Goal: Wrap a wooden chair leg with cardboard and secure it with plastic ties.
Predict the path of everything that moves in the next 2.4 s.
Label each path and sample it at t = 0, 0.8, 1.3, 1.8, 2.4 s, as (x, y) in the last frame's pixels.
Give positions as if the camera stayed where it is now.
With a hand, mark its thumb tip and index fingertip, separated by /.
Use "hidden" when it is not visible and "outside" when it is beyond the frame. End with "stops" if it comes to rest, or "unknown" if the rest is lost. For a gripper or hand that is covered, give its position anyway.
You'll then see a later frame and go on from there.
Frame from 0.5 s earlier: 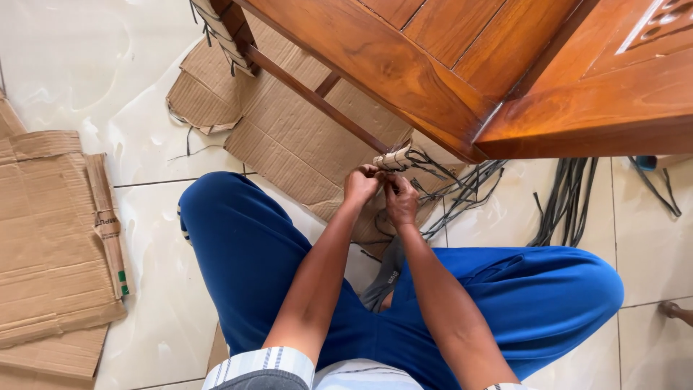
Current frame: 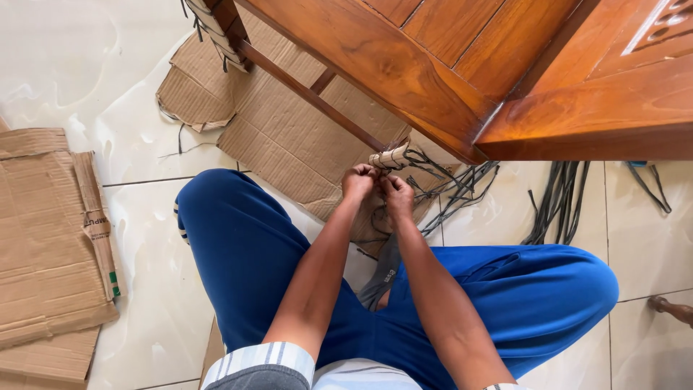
right hand: (383, 178)/(382, 177) (379, 182)/(380, 176) (382, 182)/(382, 176) (394, 182)/(397, 182) (387, 192)/(391, 193)

